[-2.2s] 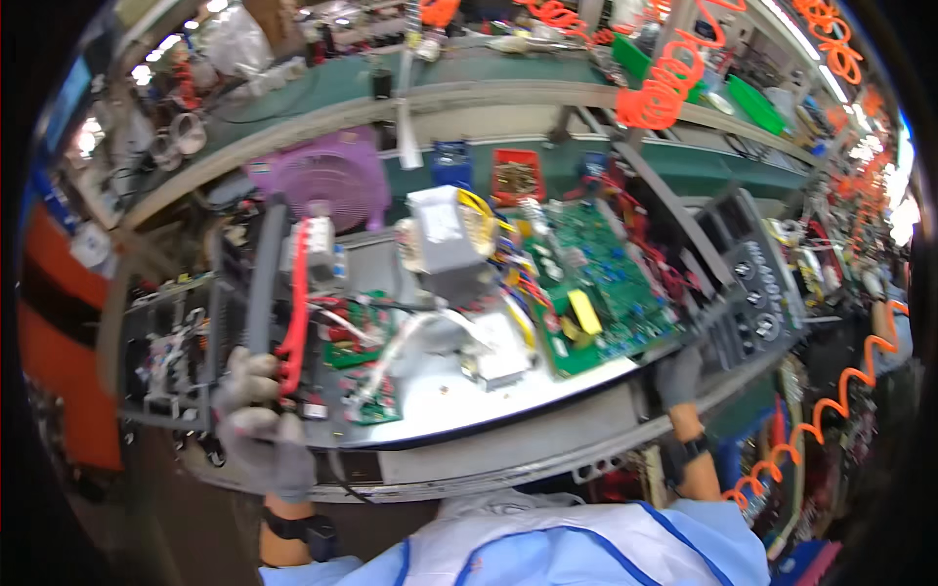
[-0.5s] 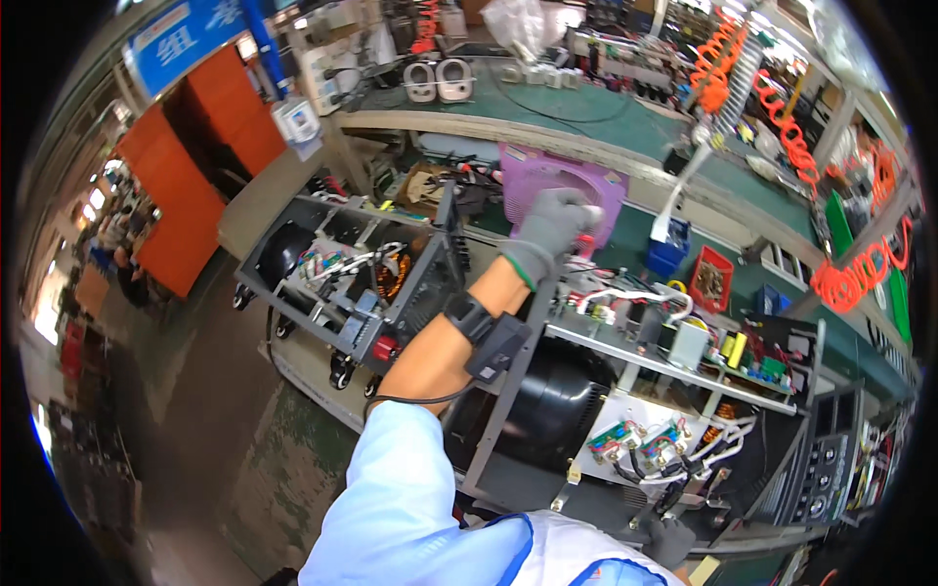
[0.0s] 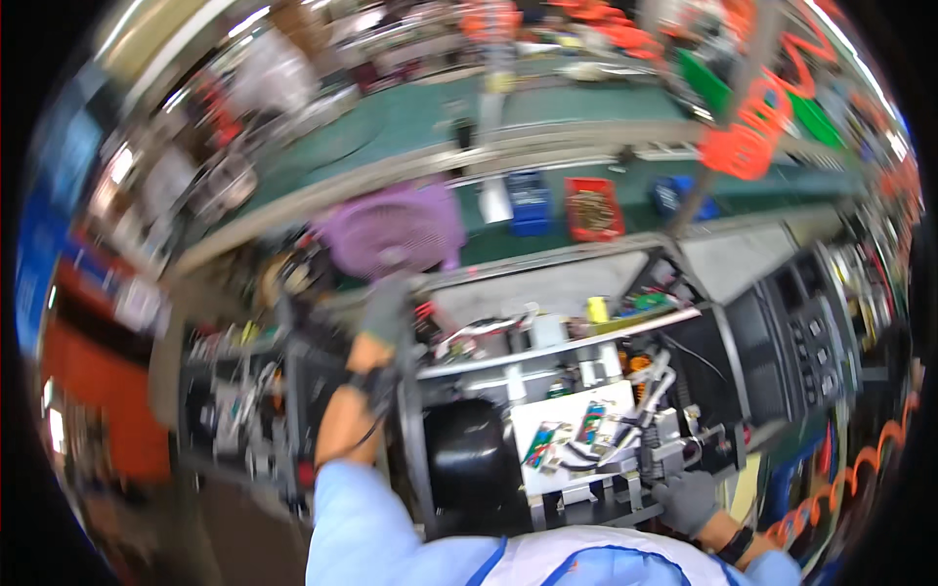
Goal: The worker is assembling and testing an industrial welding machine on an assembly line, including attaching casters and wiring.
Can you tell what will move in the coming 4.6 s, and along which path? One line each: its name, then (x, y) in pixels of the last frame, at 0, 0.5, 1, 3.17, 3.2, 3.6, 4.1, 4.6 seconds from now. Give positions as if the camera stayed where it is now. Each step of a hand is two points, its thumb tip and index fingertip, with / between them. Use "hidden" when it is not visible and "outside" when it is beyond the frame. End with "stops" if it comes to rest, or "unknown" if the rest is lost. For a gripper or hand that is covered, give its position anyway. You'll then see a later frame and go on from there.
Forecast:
left hand: (413, 284)/(418, 286) (414, 340)/(392, 317) (556, 525)/(526, 513) outside outside outside outside outside
right hand: (661, 508)/(657, 497) (638, 515)/(640, 502) (651, 506)/(648, 489) outside outside outside outside outside

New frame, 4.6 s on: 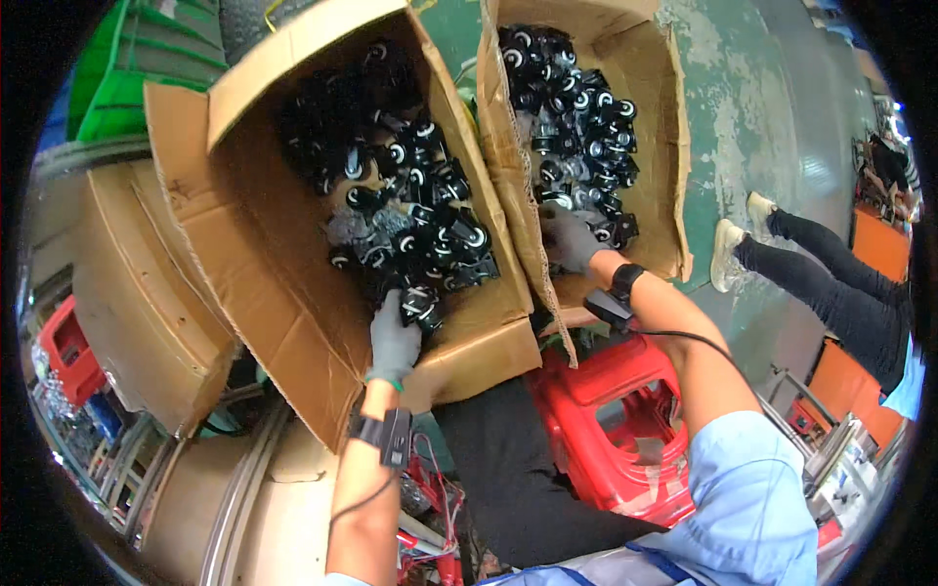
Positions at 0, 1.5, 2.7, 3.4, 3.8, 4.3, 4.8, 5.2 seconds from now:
black caster wheel: (410, 305) (394, 532) outside outside outside outside outside outside
black caster wheel: (425, 311) (426, 545) (499, 563) (636, 579) (618, 579) outside outside outside
pair of black caster wheels: (554, 223) (527, 191) hidden outside outside outside outside outside
left hand: (409, 320)/(405, 290) (423, 539)/(424, 512) (511, 562)/(474, 557) (634, 576)/(642, 574) (616, 578)/(636, 569) (628, 583)/(641, 574) (618, 580)/(632, 573) (617, 573)/(623, 577)
right hand: (538, 252)/(528, 218) (509, 216)/(523, 201) (533, 421)/(495, 396) outside outside outside outside (622, 583)/outside

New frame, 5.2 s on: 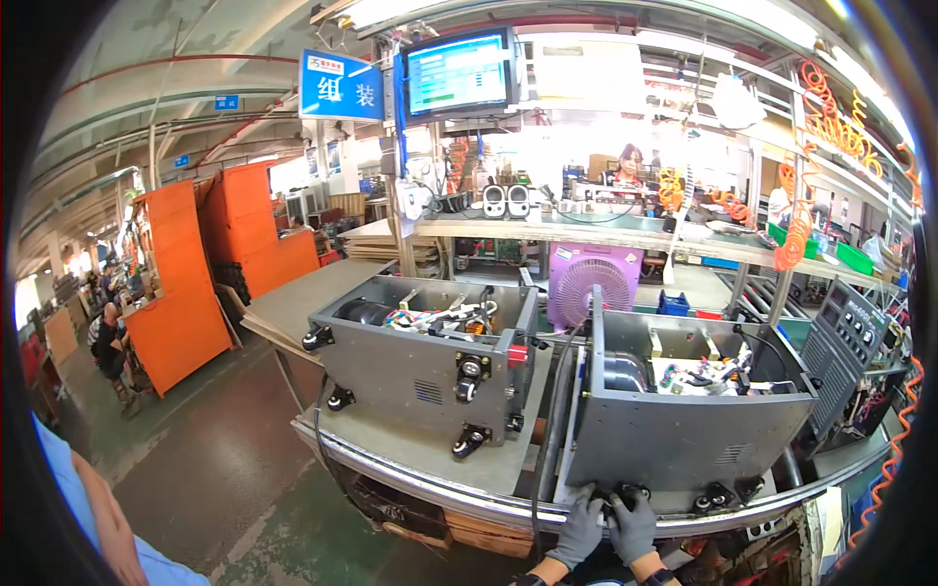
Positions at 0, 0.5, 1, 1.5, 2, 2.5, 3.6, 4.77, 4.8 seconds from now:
black caster wheel: (598, 501) (601, 506) (629, 477) stops
black caster wheel: (632, 497) (622, 517) stops
left hand: (603, 514)/(601, 499) (612, 535)/(596, 503) (388, 403)/(363, 399) (420, 265)/(405, 261) (429, 262)/(416, 258) (432, 265)/(420, 260) (438, 271)/(427, 266) (545, 406)/(546, 392) (551, 423)/(553, 409)
right hand: (608, 519)/(612, 496) (627, 549)/(639, 517) (669, 147)/(637, 107) (530, 51)/(499, 34) (524, 52)/(500, 35) (521, 49)/(500, 32) (477, 101)/(456, 91) (835, 450)/(836, 429) (838, 485)/(839, 468)

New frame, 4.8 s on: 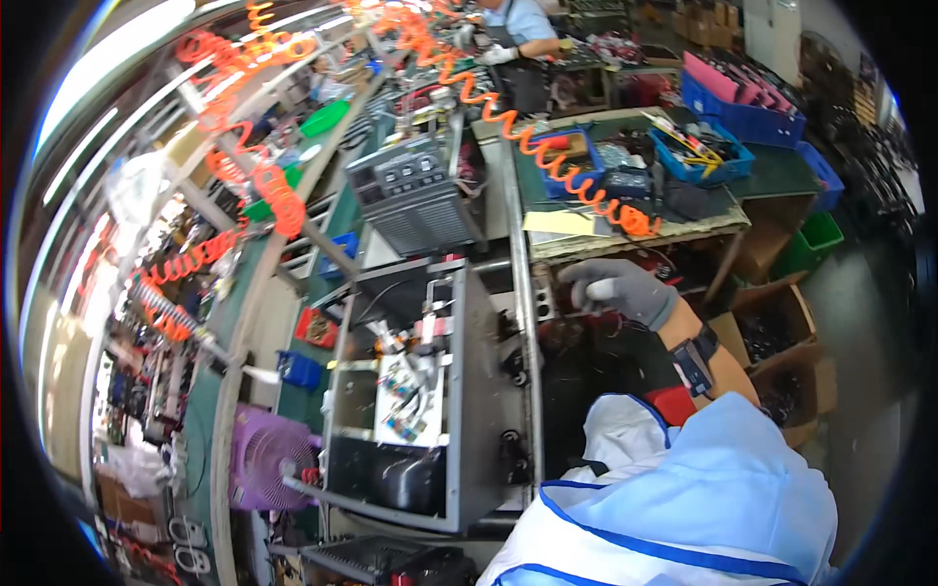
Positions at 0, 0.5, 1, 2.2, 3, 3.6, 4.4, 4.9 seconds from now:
black caster wheel: (516, 469) (516, 469) (516, 469) (516, 469) (516, 469) (516, 469) (503, 481) (493, 489)
pneumatic screwdriver with orange coiled hose: (658, 182) (658, 182) (649, 169) (657, 161) (626, 391) (653, 432) (613, 445) (585, 454)
handful of brass screws: hidden hidden (563, 184) (568, 174) (549, 433) (569, 479) (505, 490) hidden
left hand: (438, 534)/(423, 533) (512, 474)/(504, 471) (575, 188)/(568, 186) (561, 169)/(567, 173) (529, 433)/(534, 427) (550, 479)/(557, 471) (503, 485)/(502, 498) (484, 499)/(481, 512)
right hand: (592, 292)/(567, 278) (663, 215)/(673, 207) (647, 221)/(664, 193) (694, 180)/(663, 186) (637, 364)/(599, 378) (657, 409)/(613, 427) (624, 431)/(579, 436) (593, 450)/(553, 446)

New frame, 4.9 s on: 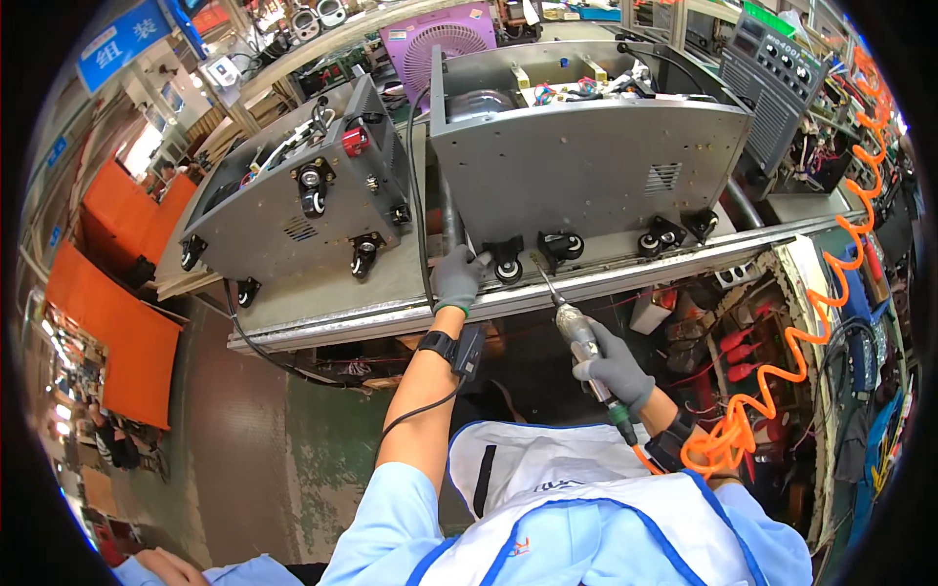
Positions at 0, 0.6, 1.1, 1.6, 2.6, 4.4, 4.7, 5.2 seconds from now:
pneumatic screwdriver with orange coiled hose: (583, 344) (556, 344) (554, 340) (546, 340) (546, 340) (546, 420) (544, 425) (555, 433)
left hand: (490, 258)/(472, 260) (486, 256)/(470, 258) (480, 255)/(467, 255) (478, 247)/(466, 250) (491, 245)/(474, 255) (493, 382)/(507, 381) (488, 385)/(502, 382) (474, 373)/(488, 377)
right hand: (580, 373)/(577, 323) (548, 371)/(560, 320) (544, 370)/(555, 317) (536, 368)/(553, 313) (537, 365)/(551, 313) (569, 454)/(545, 406) (572, 462)/(543, 421) (574, 468)/(553, 424)

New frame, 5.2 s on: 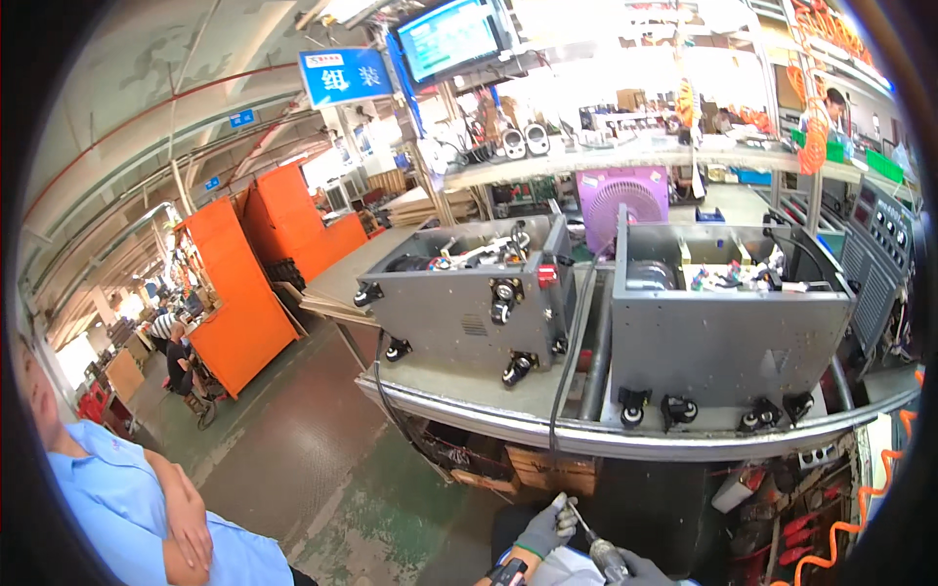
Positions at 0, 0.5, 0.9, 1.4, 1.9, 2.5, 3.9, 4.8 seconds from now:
pneumatic screwdriver with orange coiled hose: (608, 560) (611, 556) (613, 554) (624, 490) (617, 475) (608, 473) (622, 480) (603, 468)
handful of brass screws: (566, 520) (565, 502) (569, 503) (577, 508) (563, 546) (558, 540) (586, 475) (562, 523)
left hand: (561, 494)/(572, 502) (566, 474)/(575, 486) (567, 474)/(580, 484) (576, 493)/(586, 488) (568, 530)/(575, 533) (563, 522)/(570, 525) (584, 462)/(591, 459) (565, 510)/(578, 508)
right hand: outside/(610, 553) (602, 584)/(613, 538) outside/(621, 533) (612, 506)/(626, 469) (600, 491)/(623, 456) (590, 483)/(612, 454) (606, 502)/(621, 467) (588, 476)/(603, 452)

